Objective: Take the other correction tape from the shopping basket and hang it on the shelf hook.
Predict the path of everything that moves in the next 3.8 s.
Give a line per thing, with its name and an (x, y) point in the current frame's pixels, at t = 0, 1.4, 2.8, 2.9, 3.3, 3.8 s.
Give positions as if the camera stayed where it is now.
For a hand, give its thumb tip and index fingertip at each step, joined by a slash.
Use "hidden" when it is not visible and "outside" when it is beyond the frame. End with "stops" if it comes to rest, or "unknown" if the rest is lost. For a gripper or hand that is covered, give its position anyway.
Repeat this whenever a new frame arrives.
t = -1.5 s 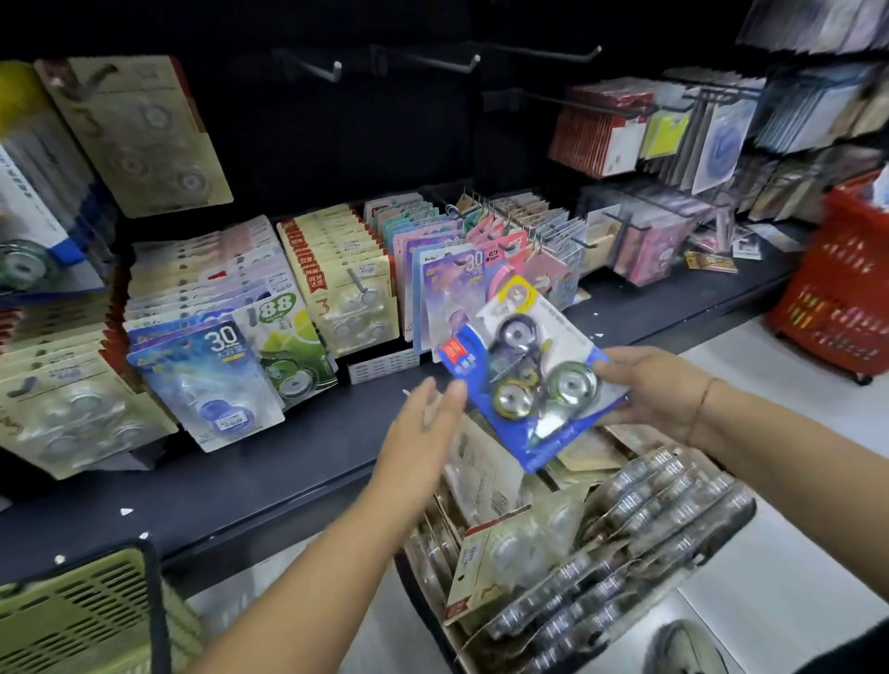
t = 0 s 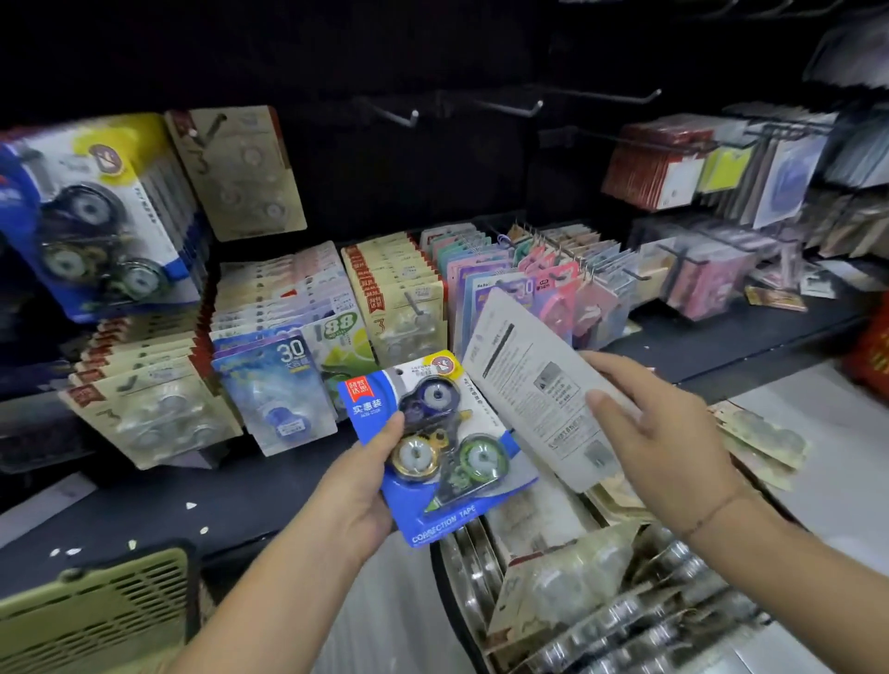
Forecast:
blue correction tape pack: (438, 445) (386, 445) (309, 429) (299, 432) (299, 439) (333, 452)
pale yellow correction tape pack: (549, 389) (463, 470) (400, 452) (392, 452) (391, 461) (417, 494)
tan correction tape pack: hidden (610, 458) (353, 390) (342, 394) (353, 402) (393, 425)
tan correction tape pack: (535, 514) (535, 514) (541, 483) (537, 483) (536, 479) (558, 388)
left hand: (411, 415)/(427, 419) (435, 442)/(428, 427) (353, 386)/(344, 370) (342, 388)/(332, 371) (344, 393)/(336, 376) (389, 416)/(383, 403)
right hand: (586, 392)/(563, 359) (710, 441)/(702, 454) (559, 445)/(571, 431) (549, 476)/(570, 465) (539, 476)/(563, 464) (578, 385)/(587, 381)

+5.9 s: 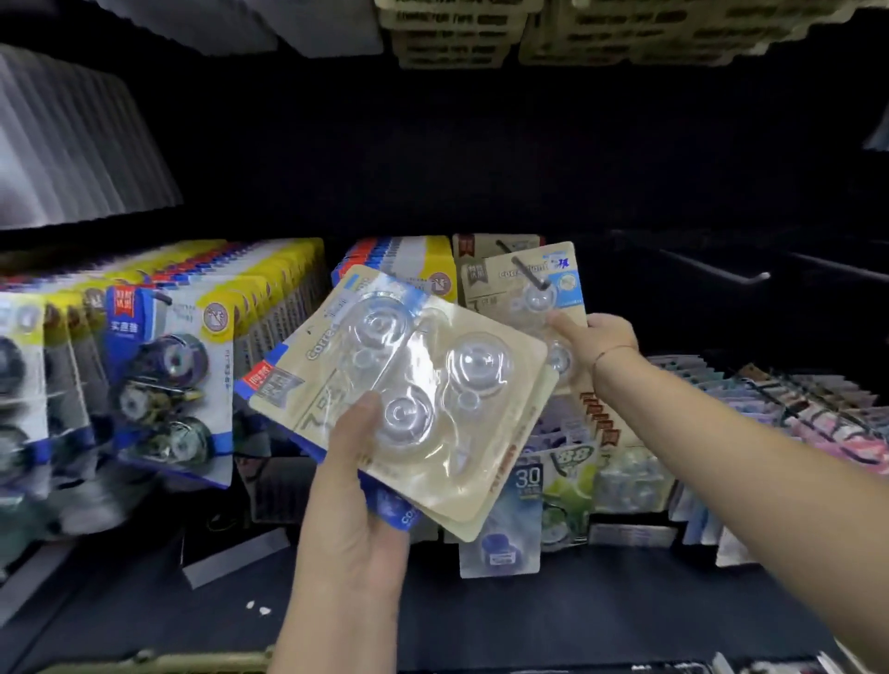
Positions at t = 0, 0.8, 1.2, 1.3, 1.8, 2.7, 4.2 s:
blue correction tape pack: (347, 452) (335, 457) (289, 415) (260, 420) (208, 418) (255, 407) (362, 415)
pale yellow correction tape pack: (417, 431) (417, 440) (384, 419) (371, 412) (327, 403) (384, 401) (545, 342)
tan correction tape pack: (406, 389) (408, 395) (496, 327) (563, 306) (587, 387) (509, 272) (509, 272)
tan correction tape pack: (531, 308) (504, 275) (504, 275) (504, 275) (504, 275) hidden hidden
left hand: (380, 402)/(378, 364) (381, 399)/(381, 368) (378, 410)/(369, 374) (355, 402)/(333, 378) (292, 398)/(275, 370) (345, 389)/(347, 373) (357, 397)/(364, 397)
right hand: (548, 311)/(557, 337) (497, 332)/(489, 357) (537, 363)/(545, 352) (589, 357)/(590, 353) (621, 409)/(611, 402) (534, 322)/(544, 344) (571, 352)/(585, 369)

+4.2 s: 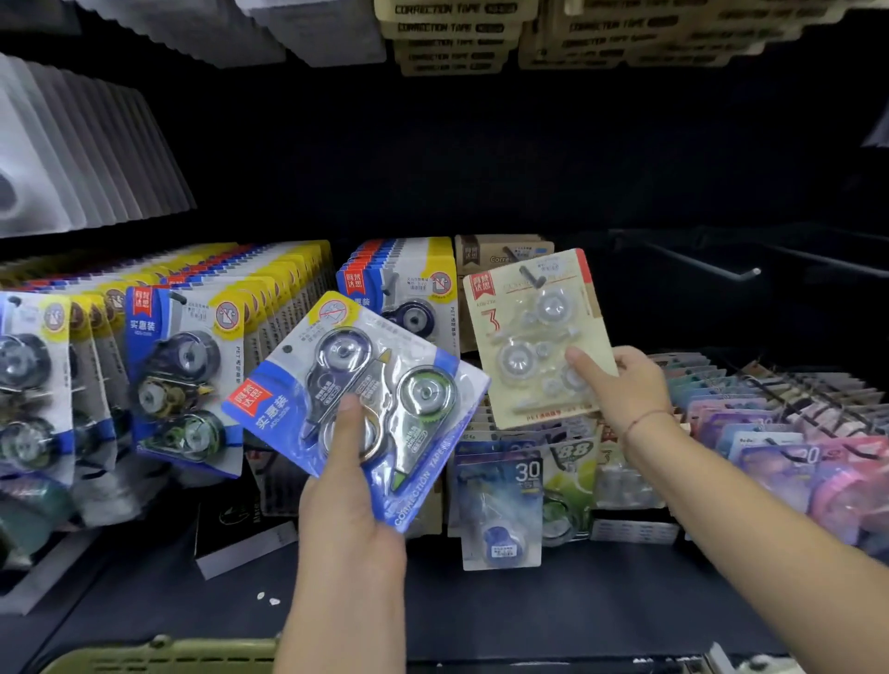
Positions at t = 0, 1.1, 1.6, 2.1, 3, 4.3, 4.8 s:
blue correction tape pack: (364, 406) (431, 386) (586, 369) (480, 394) (373, 345) hidden (688, 494)
pale yellow correction tape pack: (542, 338) (512, 293) stops
left hand: (360, 389)/(366, 389) (449, 393)/(437, 383) (435, 326)/(386, 287) (313, 262)/(275, 226) (233, 300)/(217, 279) outside (783, 645)/outside
right hand: (569, 347)/(583, 364) (525, 336)/(512, 374) (603, 355)/(606, 372) (524, 368)/(537, 385) (433, 341)/(461, 370) outside outside

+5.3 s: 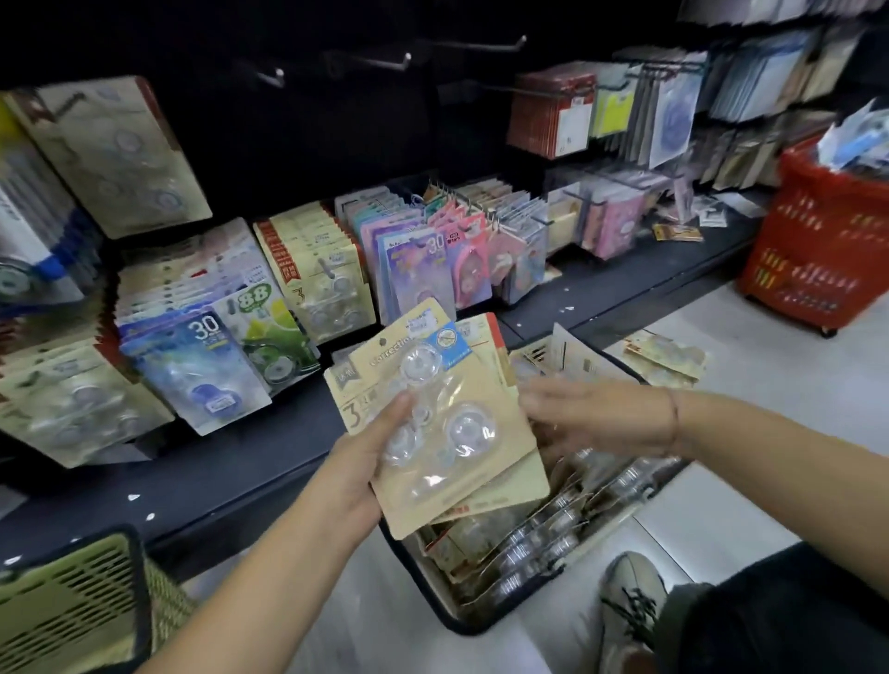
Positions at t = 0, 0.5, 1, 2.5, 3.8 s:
pale yellow correction tape pack: (493, 424) (472, 474) (482, 455) hidden hidden
tan correction tape pack: (431, 417) (416, 437) (428, 435) (350, 424) (349, 442)
pale yellow correction tape pack: hidden (605, 454) (565, 379) (431, 422) (392, 446)
tan correction tape pack: hidden hidden hidden (618, 434) (418, 413)
tan correction tape pack: (590, 361) (590, 361) (590, 361) (590, 361) (573, 353)
right hand: (523, 417)/(489, 403) (619, 453)/(617, 437) (563, 319)/(554, 337) (649, 461)/(639, 449) (553, 388)/(558, 381)

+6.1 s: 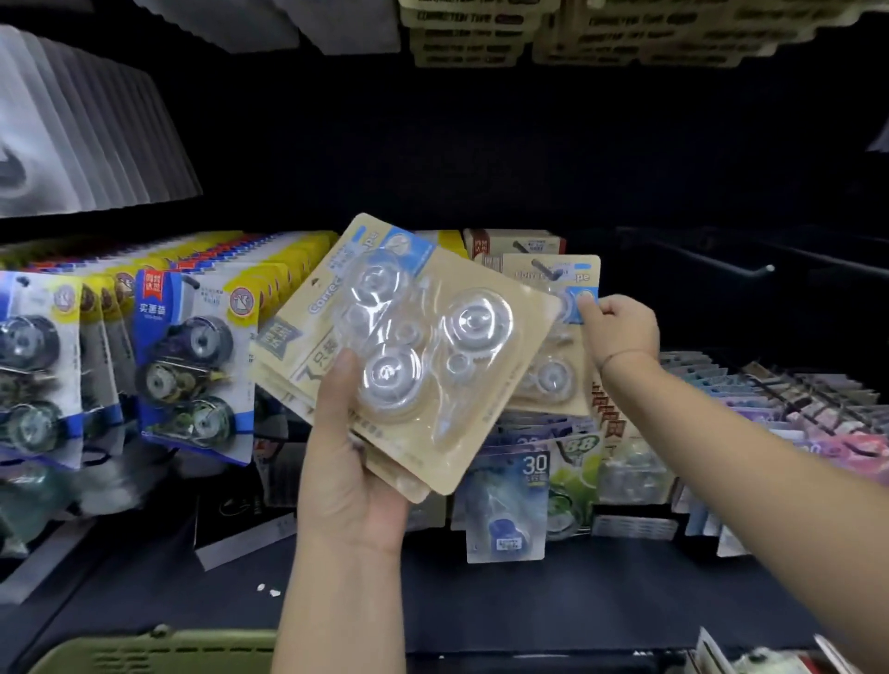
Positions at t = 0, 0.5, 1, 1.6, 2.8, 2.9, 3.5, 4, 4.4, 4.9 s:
tan correction tape pack: hidden hidden hidden (206, 413) (217, 423) (213, 419) (281, 382) (313, 417) (376, 431) (473, 475)
pale yellow correction tape pack: (347, 403) (344, 397) (317, 327) (327, 366) (328, 363) (322, 360) (396, 373) (427, 378) (578, 354) (576, 460)
tan correction tape pack: (410, 350) (403, 343) (446, 372) (592, 355) (528, 303) (521, 301) (536, 264) stops
tan correction tape pack: (553, 333) (527, 279) (548, 233) (548, 233) hidden hidden hidden hidden hidden hidden
left hand: (368, 348)/(406, 329) (357, 348)/(374, 317) (386, 343)/(393, 335) (307, 359)/(316, 355) (288, 355)/(323, 345) (287, 353)/(316, 346) (360, 366)/(354, 346) (356, 367)/(377, 372) (351, 386)/(380, 403) (520, 439)/(509, 431)
right hand: (589, 294)/(591, 324) (557, 270)/(568, 284) (451, 354)/(483, 329) (607, 348)/(596, 321) (544, 294)/(555, 316) (539, 290)/(557, 316) (464, 341)/(478, 346) (515, 401)/(498, 389) (652, 317)/(625, 336) (533, 343)/(551, 359)

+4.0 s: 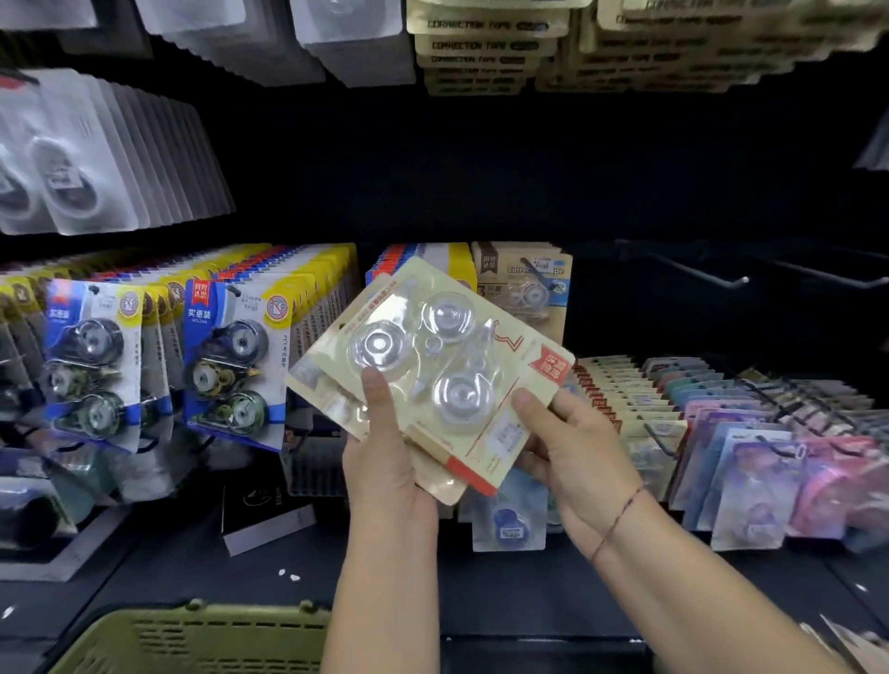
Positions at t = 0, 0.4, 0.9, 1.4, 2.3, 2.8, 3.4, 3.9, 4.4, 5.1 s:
pale yellow correction tape pack: hidden (449, 486) hidden hidden (392, 441) (390, 433) (385, 401) (394, 422) (375, 422) (409, 405)
tan correction tape pack: (340, 406) (393, 419) (477, 457) (424, 409) (352, 399) (367, 396) (419, 407) (556, 355) (560, 360) (528, 314)
pale yellow correction tape pack: (438, 372) (569, 355) (563, 443) (519, 405) (565, 358) (530, 318) (523, 263) (523, 263) (523, 263) hidden
left hand: (378, 362)/(394, 369) (373, 379)/(396, 396) (515, 424)/(509, 422) (481, 396)/(460, 380) (338, 372)/(328, 375) (351, 373)/(339, 370) (414, 386)/(394, 372) (371, 390)/(367, 388) (350, 387)/(341, 386) (380, 377)/(377, 376)
right hand: (513, 395)/(498, 384) (634, 323)/(612, 339) (530, 345)/(546, 359) (531, 399)/(530, 394) (588, 353)/(591, 357) (546, 311)/(574, 337) (455, 393)/(474, 405) (579, 370)/(589, 377) (581, 370)/(590, 380) (550, 340)/(587, 348)

